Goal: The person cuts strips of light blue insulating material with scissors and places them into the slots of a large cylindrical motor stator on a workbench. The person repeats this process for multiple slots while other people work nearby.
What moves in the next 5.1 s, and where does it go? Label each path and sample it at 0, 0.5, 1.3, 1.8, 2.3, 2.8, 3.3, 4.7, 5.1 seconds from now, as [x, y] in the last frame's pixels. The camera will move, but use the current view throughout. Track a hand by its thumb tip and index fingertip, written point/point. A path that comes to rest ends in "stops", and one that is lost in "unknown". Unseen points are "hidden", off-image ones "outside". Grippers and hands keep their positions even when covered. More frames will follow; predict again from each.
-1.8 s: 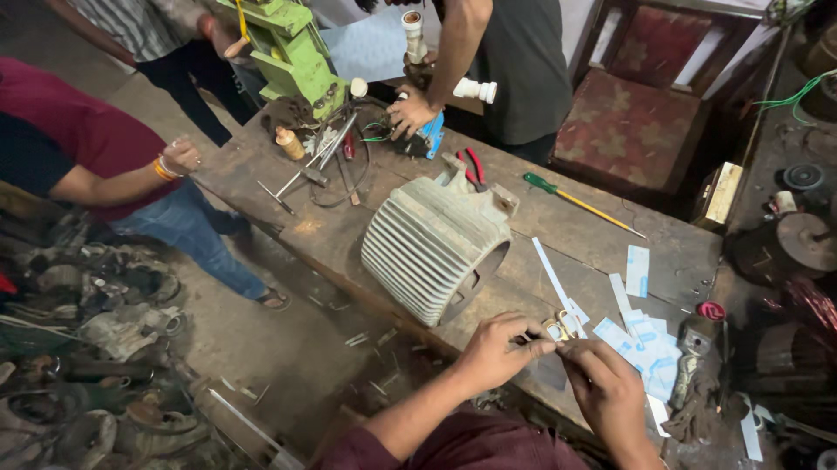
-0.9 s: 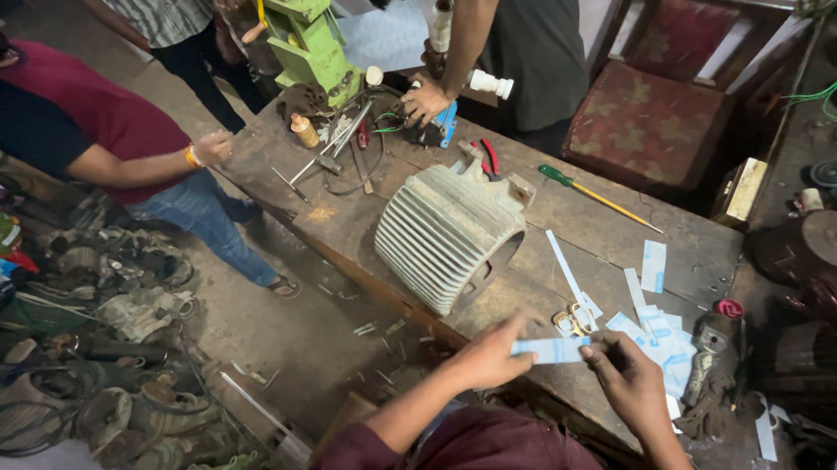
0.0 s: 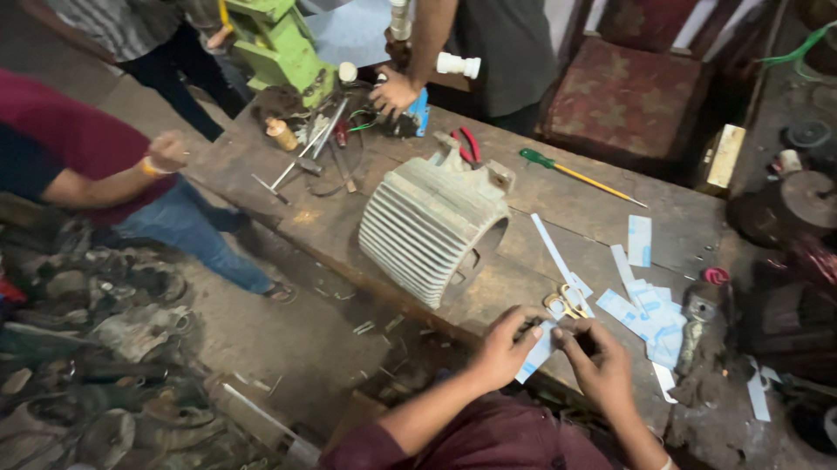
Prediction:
gold-handled scissors: [570, 307] [570, 307] [573, 331] [580, 338] [569, 358] [595, 338] [580, 317] [577, 315] [575, 328]
light blue insulation strip: [536, 351] [537, 356] [508, 306] [512, 308] [537, 330] [548, 327] [517, 276] [540, 314] [498, 289]
left hand: [542, 332]/[544, 322] [545, 339]/[543, 335] [518, 344]/[529, 323] [520, 345]/[529, 331] [538, 359]/[546, 353] [541, 311]/[540, 311] [534, 318]/[540, 311] [532, 308]/[542, 297] [476, 298]/[479, 290]
right hand: [559, 338]/[566, 333] [554, 351]/[558, 346] [550, 322]/[550, 309] [561, 330]/[556, 317] [557, 323]/[554, 328] [561, 324]/[567, 311] [563, 313]/[576, 300] [561, 324]/[577, 292] [498, 299]/[504, 276]

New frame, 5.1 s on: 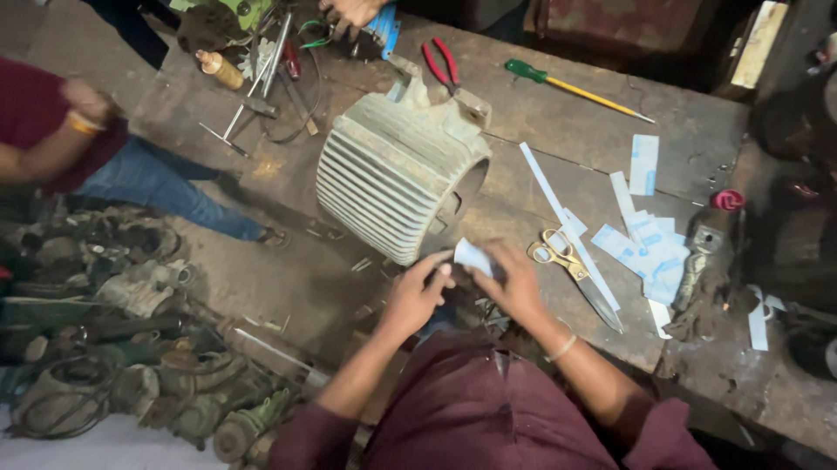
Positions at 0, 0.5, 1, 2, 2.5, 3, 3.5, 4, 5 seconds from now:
light blue insulation strip: [472, 257] [452, 227] hidden hidden hidden hidden hidden hidden hidden
light blue insulation strip: hidden hidden hidden hidden hidden hidden hidden [621, 248] [473, 314]
left hand: [447, 270]/[452, 259] [394, 284]/[397, 275] [340, 257]/[344, 251] [368, 181]/[384, 192] [372, 177]/[385, 189] [317, 175]/[308, 177] [263, 237]/[193, 230] [207, 315]/[137, 333] [470, 313]/[470, 299]
right hand: [471, 270]/[477, 243] [439, 223]/[446, 211] [438, 238]/[442, 226] [454, 242]/[454, 223] [445, 246]/[446, 227] [451, 250]/[458, 232] [613, 272]/[625, 247] [633, 269]/[636, 258] [495, 308]/[498, 291]

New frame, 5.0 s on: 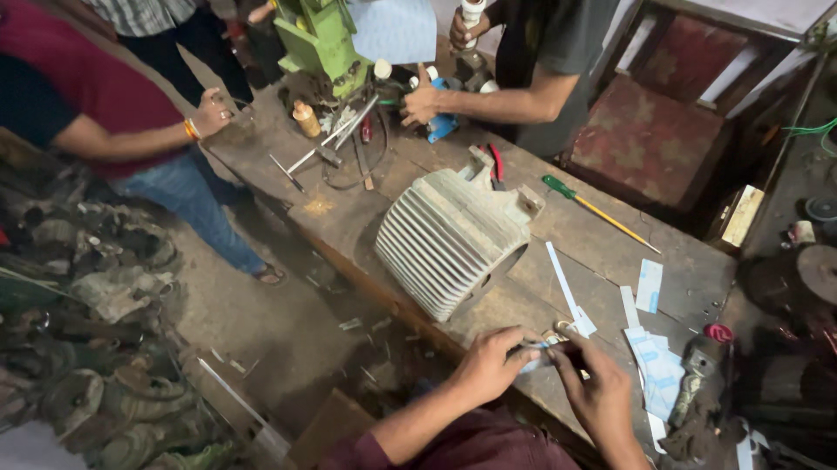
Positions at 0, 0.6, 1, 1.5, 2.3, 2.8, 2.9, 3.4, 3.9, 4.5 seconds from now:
gold-handled scissors: [562, 332] [562, 332] [562, 332] [562, 332] [562, 332] [562, 332] [562, 332] [562, 332] [562, 332] [574, 369]
light blue insulation strip: [535, 355] [539, 352] [533, 382] [549, 370] [553, 367] [547, 370] [542, 372] [554, 390] [552, 366] [513, 331]
left hand: [535, 353]/[536, 339] [528, 350]/[539, 343] [548, 358]/[550, 346] [546, 363]/[542, 356] [542, 368]/[541, 357] [537, 363]/[543, 355] [536, 364]/[541, 358] [549, 368]/[546, 358] [560, 351]/[554, 344] [525, 370]/[531, 350]
right hand: [555, 354]/[561, 339] [548, 372]/[552, 361] [558, 366]/[566, 355] [559, 373]/[562, 366] [562, 379]/[570, 364] [555, 388]/[559, 373] [556, 386]/[561, 375] [565, 378]/[567, 367] [570, 363]/[573, 360] [550, 349]/[553, 335]

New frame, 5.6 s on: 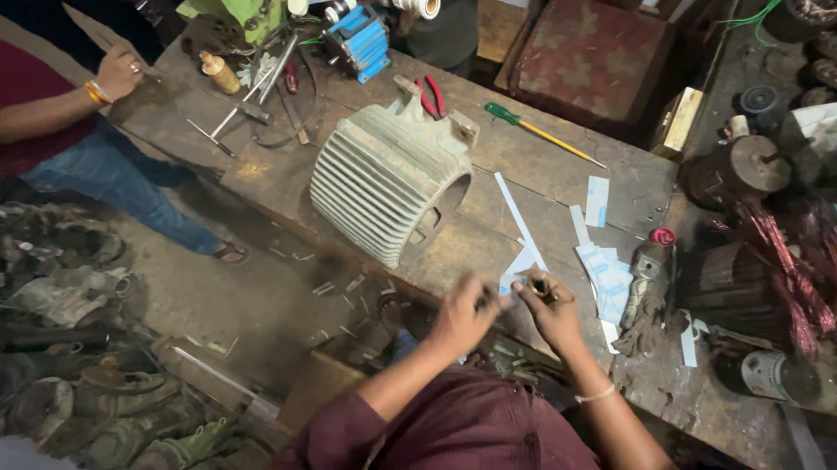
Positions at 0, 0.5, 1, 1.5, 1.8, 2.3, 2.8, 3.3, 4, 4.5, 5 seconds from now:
gold-handled scissors: [545, 292] [545, 274] [547, 298] [548, 292] [548, 269] [539, 272] stops
light blue insulation strip: [505, 286] [466, 242] [478, 269] [482, 263] [524, 260] [457, 256] [449, 254] [444, 220] hidden hidden hidden
left hand: [509, 305]/[500, 293] [504, 262]/[502, 258] [491, 310]/[498, 286] [495, 300]/[504, 284] [504, 283]/[519, 269] [448, 251]/[447, 240] [436, 256]/[436, 239] [419, 259]/[417, 255] [316, 159]/[321, 160] [375, 183]/[388, 192] [378, 186]/[390, 197]
right hand: [518, 287]/[519, 281] [525, 274]/[536, 269] [518, 280]/[518, 272] [527, 279]/[524, 270] [537, 271]/[556, 258] [457, 270]/[463, 244] [445, 276]/[446, 240] [436, 220]/[442, 211] [427, 233]/[430, 214] [442, 256]/[443, 236] [440, 254]/[450, 242]

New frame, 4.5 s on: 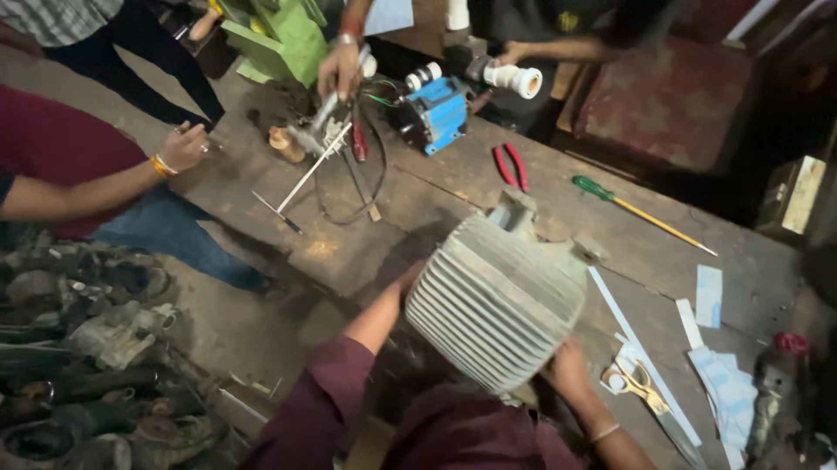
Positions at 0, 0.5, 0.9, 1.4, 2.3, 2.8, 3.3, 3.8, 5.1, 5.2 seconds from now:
light blue insulation strip: hidden hidden hidden [713, 347] outside outside outside outside outside outside
left hand: [448, 256]/[460, 262] [449, 256]/[461, 265] [448, 260]/[462, 260] [410, 239]/[417, 239] outside outside outside outside outside outside
right hand: [530, 346]/[530, 321] [528, 344]/[536, 326] [518, 348]/[521, 327] [698, 346]/[722, 333] [739, 465]/[740, 452] outside outside outside outside outside

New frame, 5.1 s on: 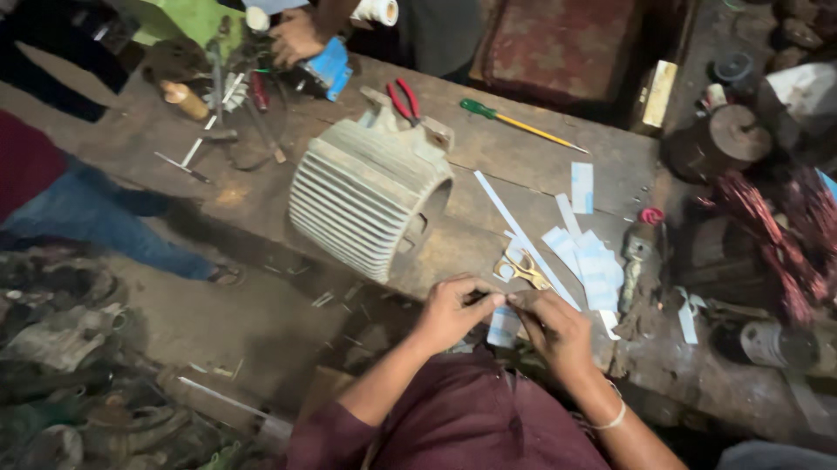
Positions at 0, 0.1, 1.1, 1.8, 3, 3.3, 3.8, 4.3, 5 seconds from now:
gold-handled scissors: [535, 275] [535, 275] [533, 278] [532, 282] [529, 278] [533, 297] [533, 270] stops
light blue insulation strip: [504, 324] [498, 327] [464, 265] [501, 275] [464, 273] [469, 268] [489, 273] [447, 233] [426, 228]
left hand: [498, 299]/[498, 292] [499, 298]/[499, 293] [477, 301]/[484, 280] [493, 296]/[504, 286] [471, 311]/[481, 287] [477, 307]/[485, 291] [475, 269]/[475, 261] [423, 274]/[420, 263] [331, 267]/[332, 264]
right hand: [518, 311]/[518, 300] [515, 309]/[518, 300] [505, 274]/[505, 262] [511, 270]/[515, 275] [509, 269]/[507, 260] [510, 285]/[507, 271] [500, 290]/[511, 258] [442, 243]/[448, 227] [422, 236]/[429, 219]

